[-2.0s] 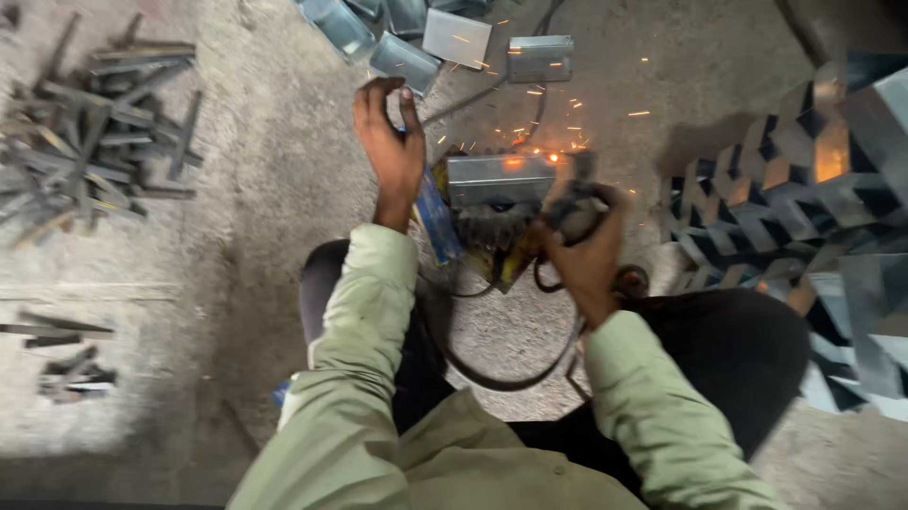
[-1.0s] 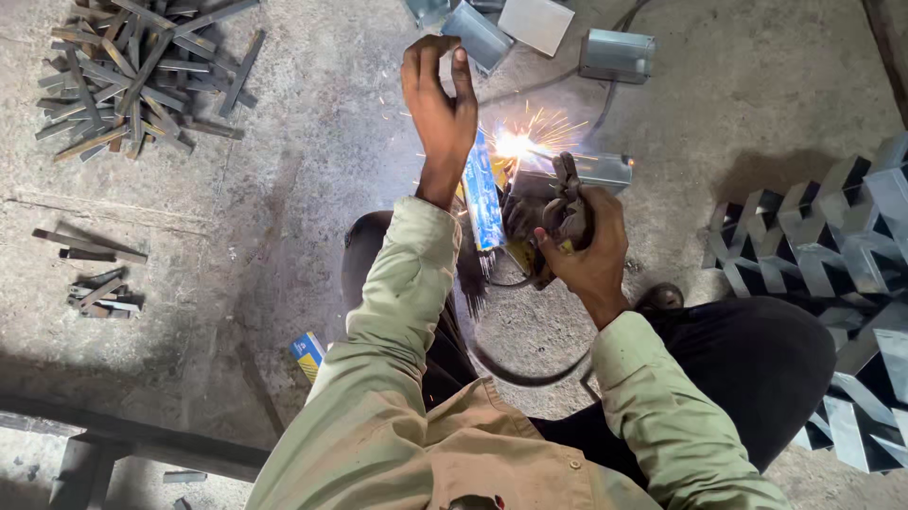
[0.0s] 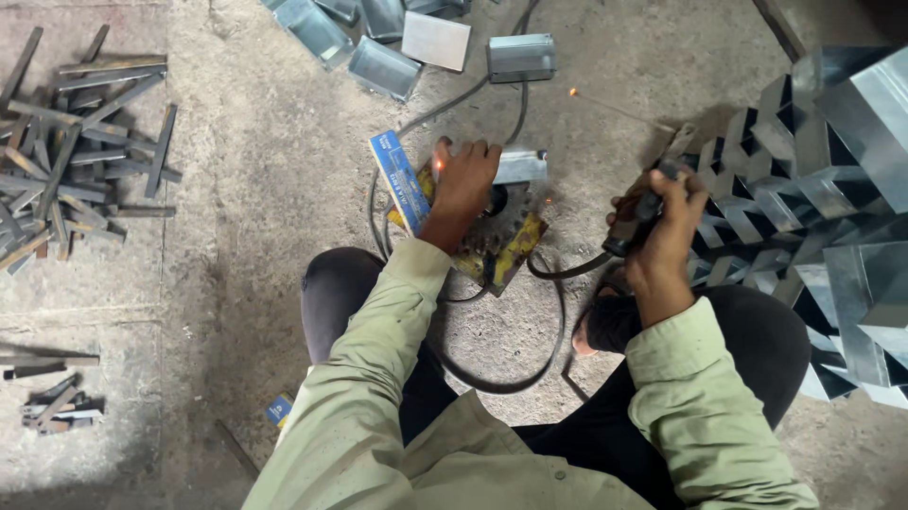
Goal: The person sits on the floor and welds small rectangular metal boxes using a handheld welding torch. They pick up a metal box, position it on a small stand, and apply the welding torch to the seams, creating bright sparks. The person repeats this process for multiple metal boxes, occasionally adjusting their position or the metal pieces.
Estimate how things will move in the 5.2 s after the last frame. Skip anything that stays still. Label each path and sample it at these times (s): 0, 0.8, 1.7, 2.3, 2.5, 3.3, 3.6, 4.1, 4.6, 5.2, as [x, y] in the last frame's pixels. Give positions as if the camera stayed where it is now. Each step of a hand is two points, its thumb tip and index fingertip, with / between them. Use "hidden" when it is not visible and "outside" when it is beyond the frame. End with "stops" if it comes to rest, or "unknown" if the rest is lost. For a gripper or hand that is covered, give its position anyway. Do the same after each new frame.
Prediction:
welding electrode holder: [648, 201] [621, 220] [597, 206] [579, 195] [581, 195] [595, 195] [588, 196] [586, 196] [589, 196] [513, 220]
rectangular sheet-metal box: [499, 169] [490, 190] [485, 173] [482, 160] [484, 161] [482, 164] [485, 163] [484, 163] [482, 164] [507, 166]
left hand: [479, 176]/[492, 155] [468, 164]/[473, 164] [479, 196]/[481, 162] [479, 192]/[482, 161] [480, 198]/[483, 163] [495, 206]/[490, 189] [482, 203]/[484, 172] [482, 205]/[481, 177] [483, 200]/[484, 171] [549, 237]/[550, 212]
right hand: [659, 179]/[676, 171] [606, 214]/[646, 198] [551, 223]/[599, 180] [548, 219]/[594, 175] [547, 219]/[596, 173] [559, 215]/[615, 174] [554, 218]/[606, 176] [554, 219]/[604, 175] [558, 215]/[590, 181] [493, 249]/[524, 193]

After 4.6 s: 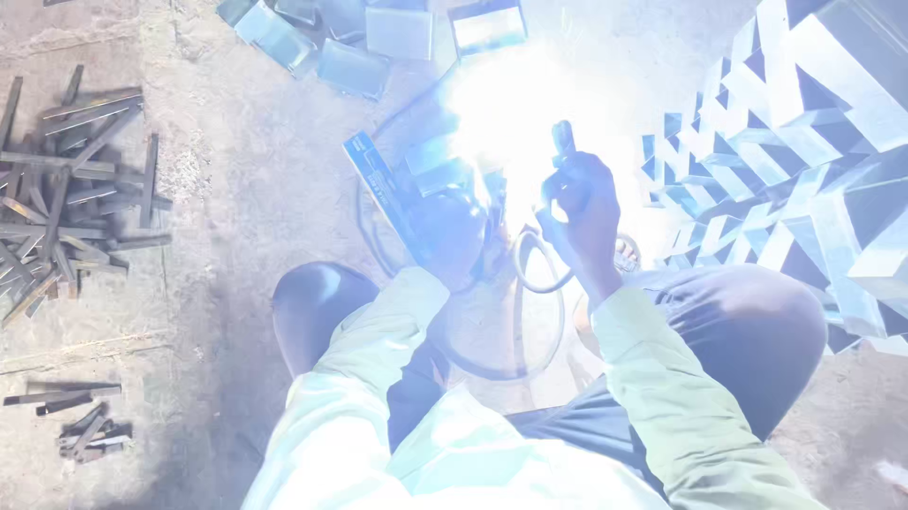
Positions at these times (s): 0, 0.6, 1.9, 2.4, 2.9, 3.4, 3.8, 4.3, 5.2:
welding electrode holder: [566, 176] [489, 210] [488, 197] [449, 234] [519, 179] [443, 239] [440, 237] [450, 236] [580, 189]
rectangular sheet-metal box: [454, 156] [489, 151] [484, 148] [485, 150] [478, 155] [476, 152] [478, 149] [468, 159] [450, 175]
left hand: [465, 190]/[462, 161] [537, 221]/[535, 194] [480, 183]/[506, 177] [488, 201]/[487, 173] [486, 195]/[489, 164] [470, 190]/[476, 159] [457, 217]/[458, 186] [464, 212]/[454, 183] [470, 189]/[459, 171]
right hand: [537, 199]/[566, 160] [473, 242]/[496, 183] [473, 229]/[494, 175] [478, 262]/[449, 226] [491, 208]/[526, 154] [467, 268]/[437, 230] [465, 264]/[439, 220] [470, 261]/[453, 214] [534, 213]/[606, 159]

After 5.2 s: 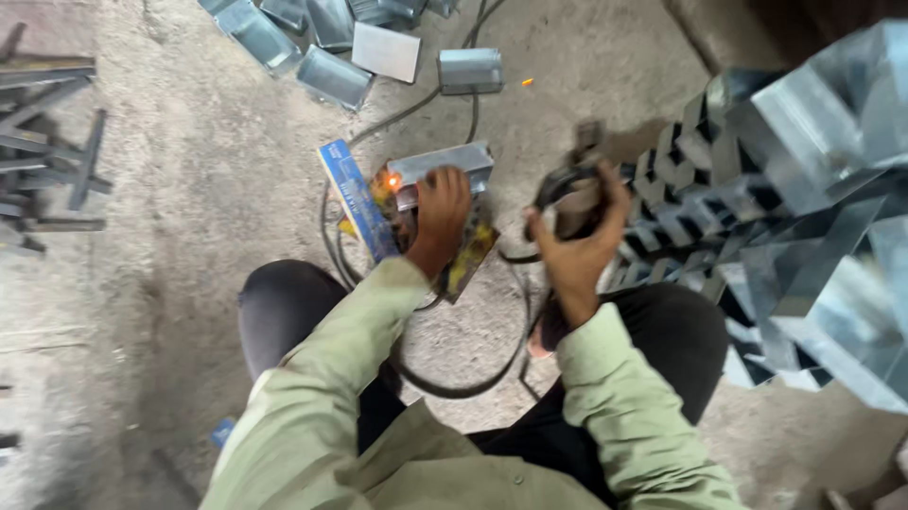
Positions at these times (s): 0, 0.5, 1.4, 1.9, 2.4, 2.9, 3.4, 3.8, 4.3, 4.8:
welding electrode holder: [573, 190] [639, 198] [625, 232] [591, 217] [589, 205] [597, 230] [578, 225] [562, 224] [565, 213] [561, 215]
rectangular sheet-metal box: [441, 173] [427, 132] [410, 84] hidden hidden hidden hidden hidden hidden hidden
rectangular sheet-metal box: hidden hidden hidden outside outside [543, 212] [488, 192] [484, 183] stops
left hand: [458, 189]/[450, 171] [394, 139]/[392, 129] [396, 96]/[393, 101] [810, 313]/outside outside [494, 228]/[493, 165] [459, 206]/[463, 164] [452, 165]/[443, 128] [393, 130]/[389, 122] [390, 131]/[388, 126]
right hand: [527, 209]/[601, 164] [604, 208]/[667, 182] [606, 221]/[656, 207] [578, 215]/[611, 208] [580, 206]/[587, 202] [597, 210]/[608, 214] [543, 240]/[600, 205] [530, 243]/[580, 203] [534, 237]/[582, 195] [531, 237]/[577, 195]

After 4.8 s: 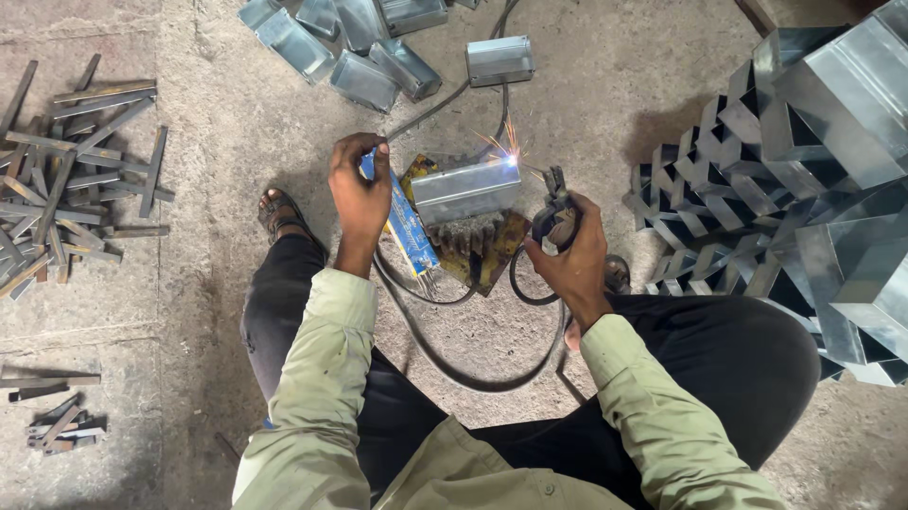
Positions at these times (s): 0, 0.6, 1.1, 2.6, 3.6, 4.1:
welding electrode holder: [556, 215] [558, 212] [570, 201] [486, 227] [599, 199] [599, 207]
rectangular sheet-metal box: [465, 190] [465, 190] [465, 190] [465, 190] [485, 179] [475, 186]
left hand: [380, 146]/[378, 142] [380, 148]/[379, 143] [370, 142]/[369, 138] [329, 144]/[329, 140] [473, 190]/[479, 168] [468, 183]/[454, 147]
right hand: [527, 239]/[571, 193] [531, 236]/[569, 196] [537, 223]/[591, 177] [470, 253]/[491, 204] [570, 218]/[622, 184] [566, 221]/[623, 185]

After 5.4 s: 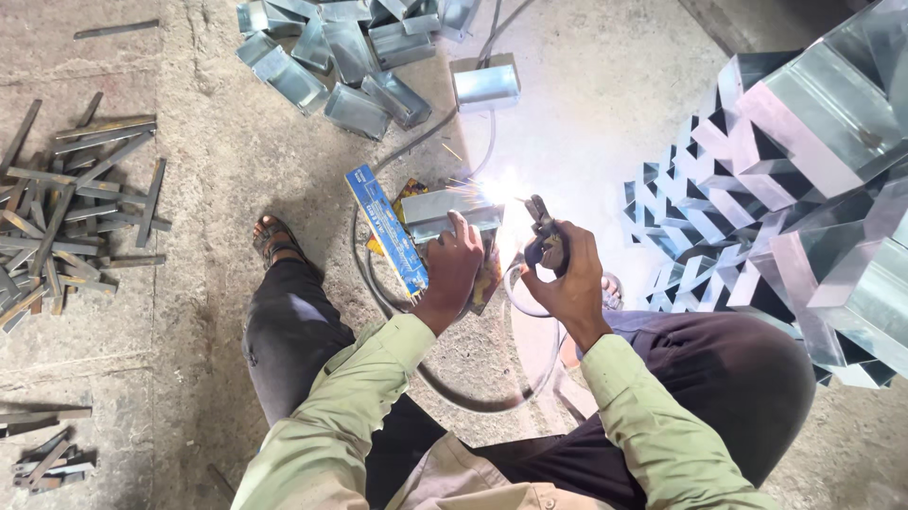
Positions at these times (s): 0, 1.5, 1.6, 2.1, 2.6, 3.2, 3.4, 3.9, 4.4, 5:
welding electrode holder: [546, 241] [551, 223] [519, 229] [461, 243] [462, 251] [539, 218] [563, 217] [611, 246] [594, 231] [603, 234]
rectangular sheet-metal box: [451, 214] [461, 206] [461, 207] [461, 207] [461, 207] [461, 207] [462, 213] [462, 225] outside hidden
left hand: [464, 241]/[459, 226] [472, 255]/[469, 238] [458, 232]/[450, 203] [273, 174]/[289, 158] [274, 174]/[291, 157] [309, 175]/[296, 157] [433, 214]/[426, 187] [445, 233]/[447, 212] outside [860, 387]/[876, 384]
right hand: [526, 266]/[557, 220] [525, 243]/[562, 198] [496, 256]/[528, 206] [455, 271]/[463, 219] [452, 271]/[463, 227] [516, 237]/[557, 192] [534, 236]/[583, 192] [580, 254]/[636, 220] [561, 244]/[616, 218] [573, 238]/[610, 230]

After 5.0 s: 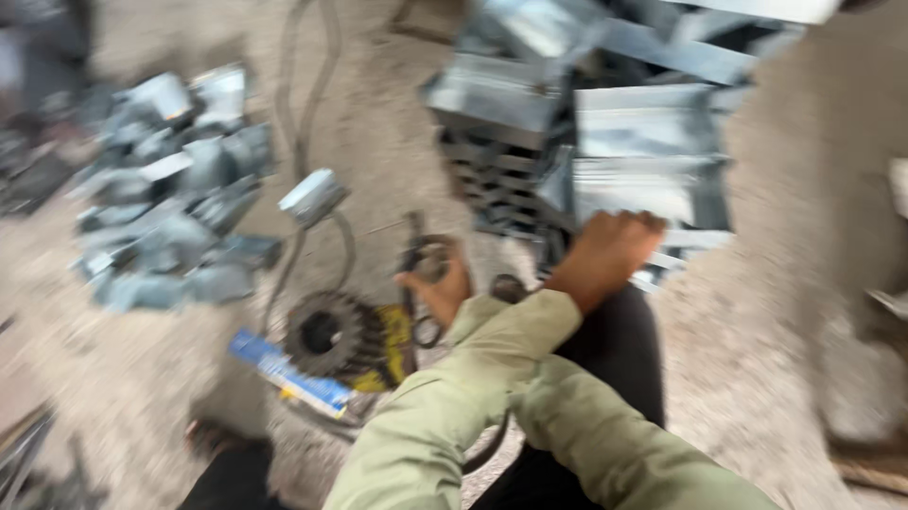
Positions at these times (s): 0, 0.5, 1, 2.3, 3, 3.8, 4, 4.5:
welding electrode holder: [423, 258] [438, 268] [390, 294] [376, 298] [383, 278] [367, 299] [362, 302] [360, 303]
rectangular sheet-metal box: [650, 195] [302, 276] [323, 315] [274, 335] [274, 335] [277, 313] stops
left hand: [649, 237]/[657, 227] [330, 305]/[276, 268] [337, 336]/[308, 300] [182, 343]/[182, 337] [240, 326]/[219, 310] [281, 309]/[278, 310] [279, 310]/[283, 311] [289, 309]/[298, 309]
right hand: [401, 278]/[428, 249] [419, 268]/[439, 246] [384, 324]/[388, 272] [364, 314]/[370, 289] [374, 307]/[379, 257] [366, 328]/[362, 279] [361, 330]/[354, 281] [362, 328]/[350, 282]

